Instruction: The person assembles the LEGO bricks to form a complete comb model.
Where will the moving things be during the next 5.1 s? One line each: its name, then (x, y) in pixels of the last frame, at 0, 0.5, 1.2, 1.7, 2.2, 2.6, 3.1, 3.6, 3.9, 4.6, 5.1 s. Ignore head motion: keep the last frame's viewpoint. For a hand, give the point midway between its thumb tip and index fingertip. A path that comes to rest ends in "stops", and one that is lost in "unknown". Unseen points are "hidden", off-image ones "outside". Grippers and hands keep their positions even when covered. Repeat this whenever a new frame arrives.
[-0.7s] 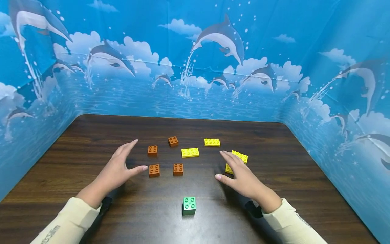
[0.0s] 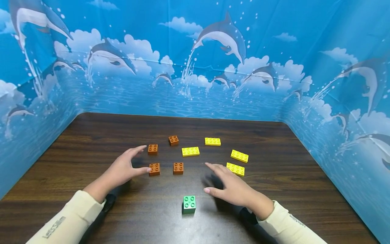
brown 2x2 brick: (154, 169) (154, 169) (154, 169) (154, 169) (154, 169) (154, 169) (154, 165) (157, 162) (162, 163) (173, 175) (179, 186)
left hand: (144, 157) (147, 161) (151, 167) (151, 169) (150, 171) (150, 171) (150, 167) (153, 163) (157, 165) (169, 177) (175, 188)
right hand: (201, 176) (193, 186) (187, 198) (185, 200) (185, 203) stops

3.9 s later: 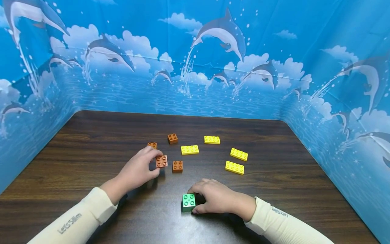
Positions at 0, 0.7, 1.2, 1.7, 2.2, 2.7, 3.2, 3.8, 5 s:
brown 2x2 brick: (161, 162) (173, 174) (179, 185) (184, 192) (187, 197) stops
left hand: (157, 164) (168, 176) (175, 187) (180, 194) (182, 200) stops

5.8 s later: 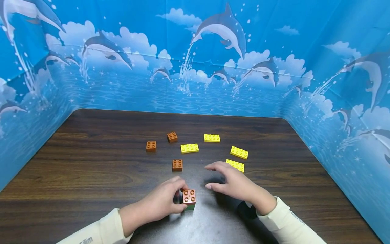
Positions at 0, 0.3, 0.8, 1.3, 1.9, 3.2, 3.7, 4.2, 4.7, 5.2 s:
yellow 2x4 plate: (235, 166) (235, 166) (235, 166) (235, 166) (235, 166) (226, 162) (216, 170) (207, 181) (201, 190) (198, 193)
right hand: (201, 177) (211, 166) (222, 163) (227, 164) (231, 167) (222, 165) (212, 173) (203, 183) (197, 192) (193, 195)

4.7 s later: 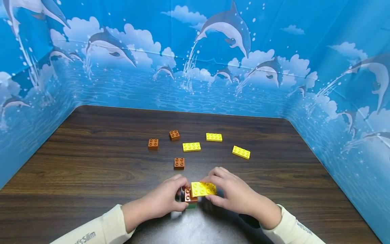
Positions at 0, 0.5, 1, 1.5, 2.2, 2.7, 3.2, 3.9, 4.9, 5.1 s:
left hand: (184, 199) (183, 199) (183, 200) (183, 199) (187, 195) (185, 196) (185, 196) (172, 161) stops

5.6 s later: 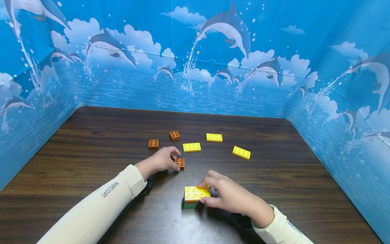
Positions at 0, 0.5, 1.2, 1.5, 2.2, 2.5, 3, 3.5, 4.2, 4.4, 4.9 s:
brown 2x2 brick: (180, 164) (180, 164) (179, 162) (181, 160) (185, 165) (189, 171) (189, 179) (191, 184) (192, 188) stops
left hand: (176, 163) (175, 166) (175, 163) (177, 162) (180, 166) (183, 173) (184, 181) (185, 187) (186, 192) stops

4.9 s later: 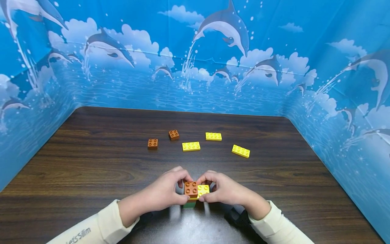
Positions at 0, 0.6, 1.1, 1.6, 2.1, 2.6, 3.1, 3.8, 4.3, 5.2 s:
right hand: (193, 194) (192, 191) (191, 189) (191, 191) (191, 189) (206, 163) (220, 147) (233, 142) (236, 146) (236, 152)

